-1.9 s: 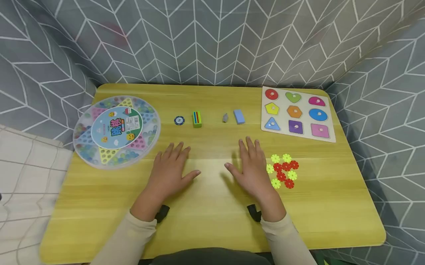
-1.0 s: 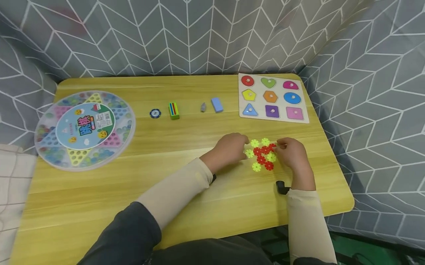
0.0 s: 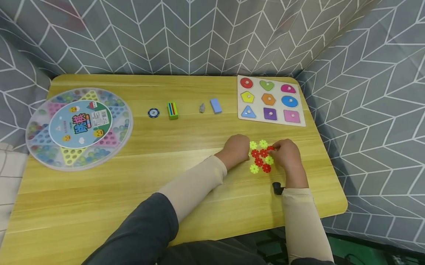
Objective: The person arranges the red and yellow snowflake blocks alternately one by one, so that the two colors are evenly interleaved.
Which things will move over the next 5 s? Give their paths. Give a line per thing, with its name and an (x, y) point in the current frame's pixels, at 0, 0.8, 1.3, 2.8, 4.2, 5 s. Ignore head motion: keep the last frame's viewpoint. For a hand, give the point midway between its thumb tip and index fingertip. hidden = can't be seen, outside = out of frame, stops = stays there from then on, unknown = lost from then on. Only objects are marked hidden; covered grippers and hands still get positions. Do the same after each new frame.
yellow snowflake block: hidden (244, 155) (214, 143) (142, 150) hidden hidden
red snowflake block: (270, 149) (272, 149) (248, 134) (157, 151) (155, 151) hidden
left hand: (244, 158) (241, 155) (210, 144) (137, 149) (147, 150) (157, 153)
right hand: (270, 150) (274, 149) (251, 133) (156, 148) (211, 132) (246, 128)

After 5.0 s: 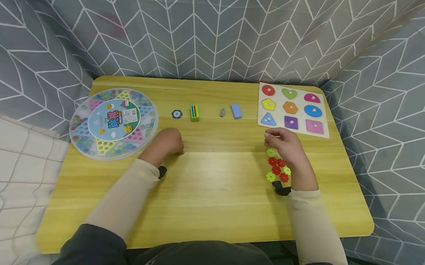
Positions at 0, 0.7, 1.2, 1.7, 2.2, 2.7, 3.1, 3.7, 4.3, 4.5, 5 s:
yellow snowflake block: (281, 152) (281, 151) (282, 150) (228, 137) (188, 149) (185, 151) (184, 151) hidden hidden hidden hidden
left hand: (178, 151) (177, 152) (177, 152) (177, 152) (177, 151) (177, 151) (178, 152) (187, 153) stops
right hand: (265, 134) (282, 152) (282, 153) (229, 135) (187, 146) (185, 148) (185, 148) (236, 136) (280, 162) stops

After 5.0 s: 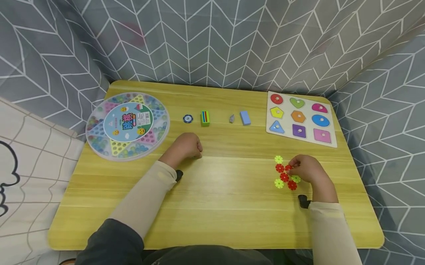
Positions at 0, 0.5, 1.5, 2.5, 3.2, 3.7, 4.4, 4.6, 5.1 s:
red snowflake block: (288, 168) (285, 157) (206, 154) hidden hidden hidden hidden hidden hidden
yellow snowflake block: (279, 159) (279, 159) (279, 159) hidden hidden (279, 158) (280, 154) (277, 154) (231, 151)
left hand: (198, 155) (198, 155) (198, 154) (208, 155) stops
right hand: (288, 171) (284, 155) (207, 151) (242, 140) (278, 158) (278, 158) (279, 156) (276, 153) (232, 148)

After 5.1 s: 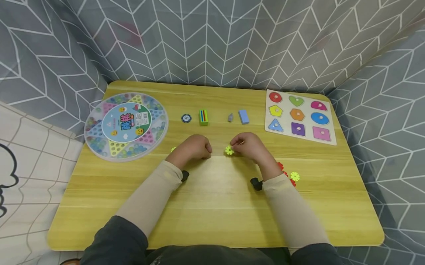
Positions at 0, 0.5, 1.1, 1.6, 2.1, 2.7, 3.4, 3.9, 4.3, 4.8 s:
yellow snowflake block: (229, 150) (213, 155) (213, 155) hidden hidden hidden hidden hidden hidden hidden
red snowflake block: (280, 166) (280, 166) (280, 166) (280, 166) (279, 165) (278, 164) (275, 157) (233, 150) (222, 154) (221, 156)
right hand: (231, 147) (213, 152) (217, 149) (264, 148) (275, 165) (277, 167) (275, 156) (234, 146) (222, 150) (221, 152)

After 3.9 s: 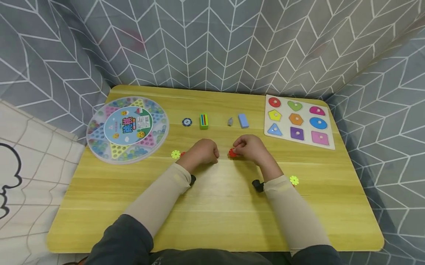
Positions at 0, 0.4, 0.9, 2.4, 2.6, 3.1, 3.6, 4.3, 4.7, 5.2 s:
red snowflake block: (232, 153) (222, 157) (220, 159) hidden hidden hidden (223, 160) stops
yellow snowflake block: (294, 180) (294, 180) (294, 180) (294, 179) (294, 179) (298, 175) (265, 152) (230, 158) stops
left hand: (215, 161) (214, 161) (215, 161) (223, 162) stops
right hand: (234, 149) (222, 153) (221, 155) (295, 182) (296, 182) (300, 176) (268, 150) (232, 157) (231, 157) (242, 154)

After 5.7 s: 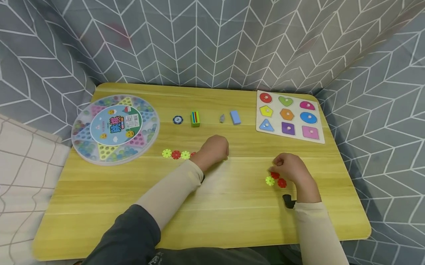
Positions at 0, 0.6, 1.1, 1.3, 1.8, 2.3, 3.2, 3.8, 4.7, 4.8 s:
red snowflake block: (275, 174) (275, 172) (275, 171) (275, 169) (252, 150) (233, 155) (234, 157) hidden hidden hidden
left hand: (224, 158) (225, 158) (225, 159) (225, 159) (225, 158) (225, 158) (232, 159) stops
right hand: (271, 167) (271, 173) (273, 173) (273, 168) (254, 148) (234, 153) (260, 151) (267, 183) (266, 181) (265, 179)

